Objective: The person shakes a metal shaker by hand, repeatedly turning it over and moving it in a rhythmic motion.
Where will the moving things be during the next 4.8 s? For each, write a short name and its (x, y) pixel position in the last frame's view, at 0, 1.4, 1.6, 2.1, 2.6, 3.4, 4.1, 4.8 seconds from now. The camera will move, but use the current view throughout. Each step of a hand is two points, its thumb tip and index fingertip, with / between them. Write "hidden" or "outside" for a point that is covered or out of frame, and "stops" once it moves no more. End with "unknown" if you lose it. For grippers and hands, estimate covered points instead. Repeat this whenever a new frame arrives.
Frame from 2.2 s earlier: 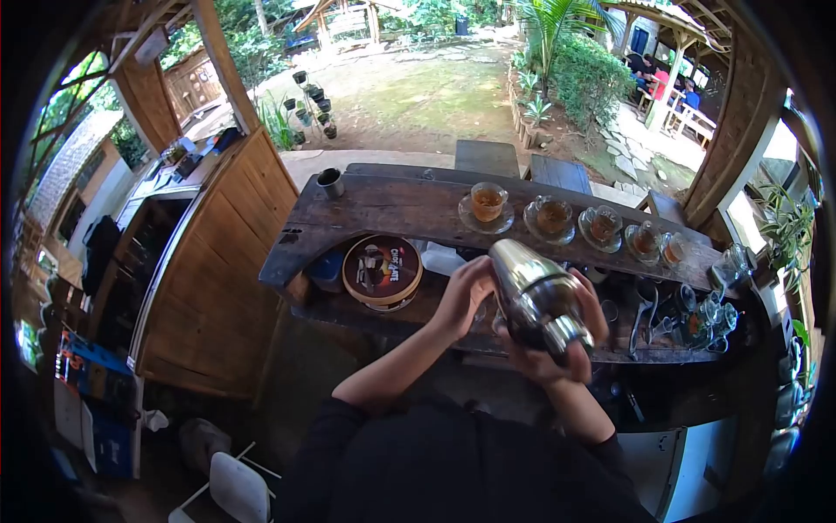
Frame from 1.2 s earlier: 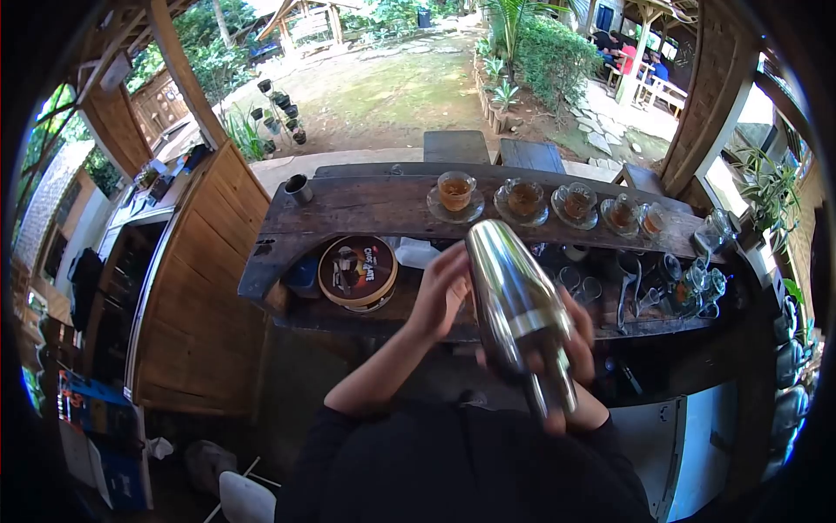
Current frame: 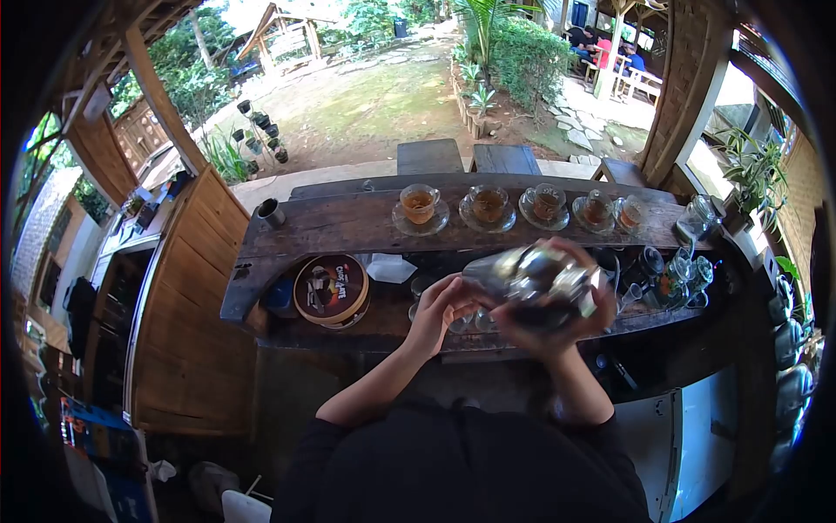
stainless steel cocktail shaker: (533, 282) (476, 259) (475, 295) (449, 255) (364, 329) (321, 395) (334, 377) (363, 353)
left hand: (454, 282)/(474, 273) (467, 329)/(479, 316) (469, 355)/(471, 346) (414, 322)/(374, 281) (336, 278)/(378, 252) (295, 297)/(338, 263) (317, 295)/(359, 267) (306, 273)/(361, 242)
right hand: (500, 312)/(601, 277) (517, 231)/(479, 230) (502, 239)/(443, 245) (487, 240)/(526, 210) (354, 389)/(366, 362) (334, 466)/(321, 489) (346, 431)/(336, 432) (365, 440)/(387, 468)

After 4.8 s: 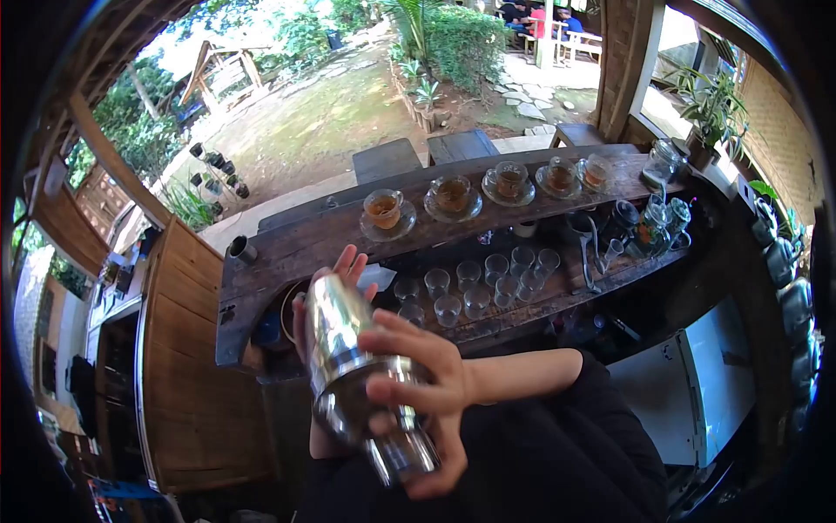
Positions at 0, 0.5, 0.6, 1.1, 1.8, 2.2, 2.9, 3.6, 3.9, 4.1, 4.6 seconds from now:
stainless steel cocktail shaker: (357, 369) (336, 297) (338, 320) (324, 361) (382, 342) (377, 357) (417, 274) (412, 295) (387, 342) (374, 307) (390, 317)
left hand: (286, 303)/(332, 260) (328, 287)/(347, 265) (316, 298)/(341, 278) (299, 298)/(318, 271) (323, 272)/(356, 250) (316, 288)/(348, 261) (365, 273)/(387, 267) (360, 275)/(379, 262) (327, 294)/(345, 269) (343, 284)/(365, 275) (342, 273)/(373, 262)
right hand: (380, 454)/(406, 477) (336, 333)/(319, 337) (330, 365)/(310, 369) (313, 410)/(305, 464) (374, 372)/(391, 350) (372, 410)/(389, 382) (382, 308)/(422, 288) (379, 335)/(398, 314) (381, 393)/(396, 343) (362, 350)/(360, 285) (376, 350)/(385, 322)

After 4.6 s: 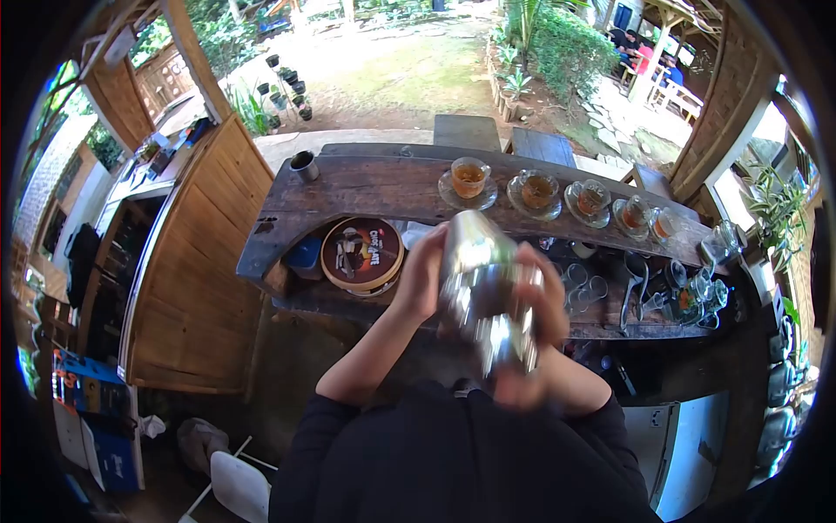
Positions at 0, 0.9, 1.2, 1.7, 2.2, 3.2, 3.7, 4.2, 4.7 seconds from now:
stainless steel cocktail shaker: (486, 290) (551, 297) (563, 301) (557, 297) (542, 261) (644, 302) (616, 274) (607, 257) (664, 284)
left hand: (439, 227)/(472, 228) (486, 227)/(508, 224) (507, 231)/(532, 231) (514, 224)/(549, 224) (511, 244)/(538, 241) (588, 234)/(605, 229) (575, 233)/(583, 231) (572, 216)/(595, 232) (625, 249)/(618, 220)
right hand: (470, 321)/(508, 297) (540, 341)/(611, 319) (536, 334)/(614, 329) (528, 367)/(577, 406) (537, 297)/(548, 281) (619, 315)/(687, 314) (603, 295)/(665, 296) (583, 278)/(649, 288) (644, 320)/(714, 280)

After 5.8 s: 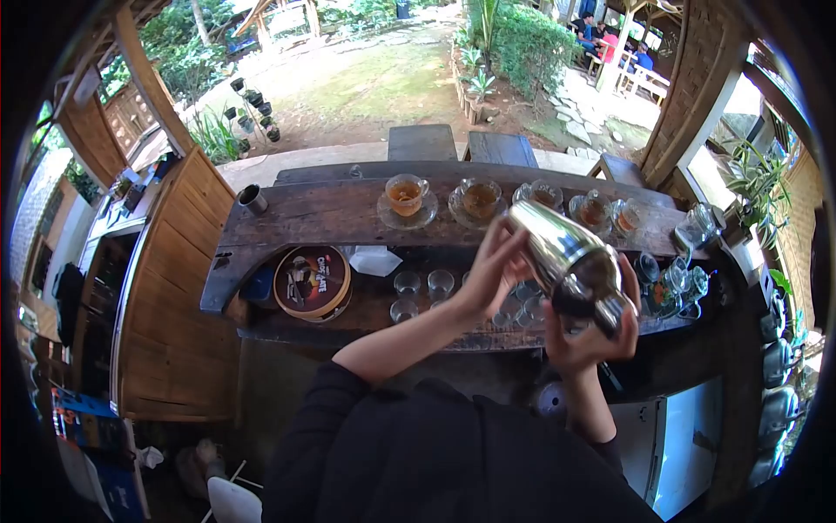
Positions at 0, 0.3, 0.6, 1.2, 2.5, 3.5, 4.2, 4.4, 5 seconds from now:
stainless steel cocktail shaker: (568, 263) (584, 301) (603, 297) (517, 255) (575, 246) (630, 320) (591, 270) (552, 246) (619, 306)
left hand: (522, 235)/(528, 214) (531, 249)/(539, 217) (541, 246)/(541, 216) (459, 237)/(468, 228) (481, 235)/(527, 255) (488, 258)/(528, 251) (470, 231)/(516, 247) (465, 235)/(499, 241) (481, 247)/(520, 248)
right hand: (556, 299)/(628, 308) (546, 325)/(632, 286) (561, 332)/(661, 298) (498, 288)/(559, 271) (567, 284)/(648, 245) (598, 360)/(675, 282) (561, 305)/(654, 260) (530, 271)/(608, 247) (591, 349)/(668, 281)

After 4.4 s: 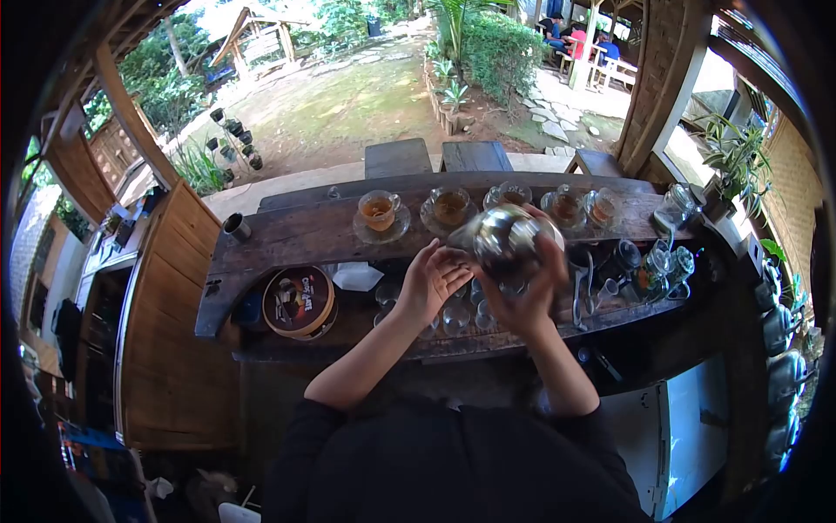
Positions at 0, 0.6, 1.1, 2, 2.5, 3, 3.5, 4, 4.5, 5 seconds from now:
stainless steel cocktail shaker: (507, 241) (575, 289) (535, 299) (518, 236) (515, 255) (543, 316) (501, 267) (498, 297) (518, 294) (492, 254)
left hand: (428, 241)/(462, 244) (437, 249)/(478, 246) (429, 242)/(474, 232) (507, 316)/(503, 263) (503, 330)/(517, 314) (514, 372)/(532, 353) (511, 349)/(527, 323) (495, 354)/(511, 320) (489, 356)/(515, 337) (487, 332)/(512, 300)
right hand: (483, 266)/(551, 232) (543, 332)/(619, 256) (496, 337)/(588, 302) (558, 226)/(519, 220) (549, 232)/(494, 228) (577, 247)/(498, 234) (525, 241)/(472, 237) (534, 248)/(465, 250) (555, 233)/(480, 223) (521, 240)/(470, 236)

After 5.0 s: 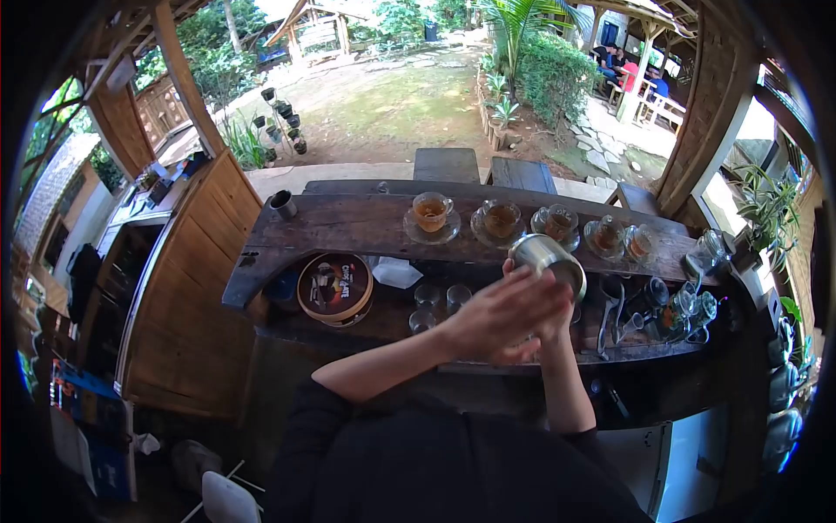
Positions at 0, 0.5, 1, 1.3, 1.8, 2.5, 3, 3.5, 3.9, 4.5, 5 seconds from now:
stainless steel cocktail shaker: (549, 268) (557, 274) (565, 339) (556, 330) (551, 321) (585, 305) (567, 315) (540, 288) (547, 287) (616, 328) (606, 328)
left hand: (535, 340)/(566, 313) (532, 342)/(565, 331) (535, 393)/(564, 402) (537, 375)/(567, 382) (543, 370)/(567, 358) (514, 362)/(500, 340) (475, 284)/(508, 272) (476, 280)/(500, 290) (477, 267)/(507, 276) (514, 282)/(536, 254) (522, 287)/(540, 247)
right hand: (573, 261)/(528, 249) (580, 261)/(531, 250) (603, 285)/(535, 257) (582, 271)/(519, 263) (570, 272)/(507, 271) (657, 327)/(659, 292) (530, 356)/(605, 297) (519, 313)/(575, 282) (526, 312)/(590, 290) (584, 353)/(675, 372) (545, 318)/(620, 282)

